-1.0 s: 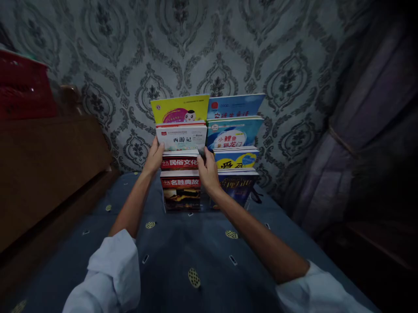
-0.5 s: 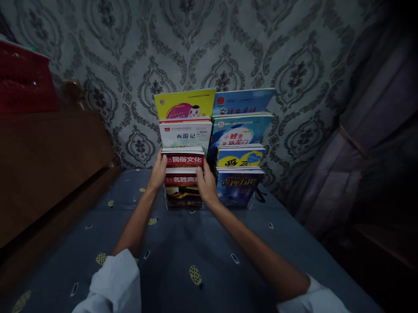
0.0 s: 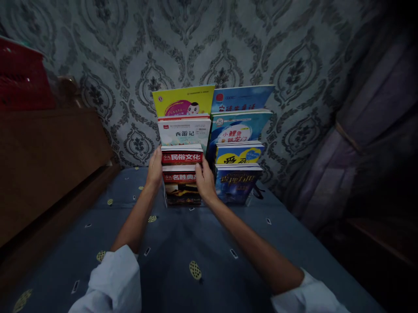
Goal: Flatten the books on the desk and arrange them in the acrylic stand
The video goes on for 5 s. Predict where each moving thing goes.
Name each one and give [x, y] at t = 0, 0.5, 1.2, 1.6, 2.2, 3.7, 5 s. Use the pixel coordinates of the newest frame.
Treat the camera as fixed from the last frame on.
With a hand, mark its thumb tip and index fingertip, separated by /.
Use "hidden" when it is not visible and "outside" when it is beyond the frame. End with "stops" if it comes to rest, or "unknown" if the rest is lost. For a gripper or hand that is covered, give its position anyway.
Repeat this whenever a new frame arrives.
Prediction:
left hand: [160, 147]/[167, 144] [157, 147]/[161, 146] [167, 174]/[163, 163] [164, 199]/[162, 187] [121, 195]/[117, 192] [150, 212]/[153, 196] [174, 178]/[176, 161]
right hand: [197, 164]/[201, 149] [199, 167]/[201, 153] [197, 181]/[199, 170] [193, 201]/[202, 185] [181, 232]/[178, 220] [184, 219]/[179, 206] [194, 180]/[195, 161]

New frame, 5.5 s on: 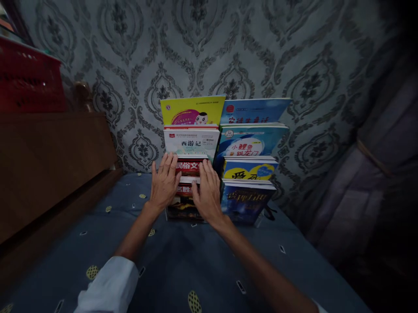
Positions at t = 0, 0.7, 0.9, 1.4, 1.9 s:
left hand: [179, 172]/[178, 155] [176, 146]/[174, 128] [175, 143]/[172, 127] [206, 142]/[209, 123] [224, 134]/[228, 122]
right hand: [195, 181]/[200, 159] [206, 156]/[211, 133] [206, 155]/[210, 135] [239, 152]/[234, 132] [265, 144]/[265, 122]

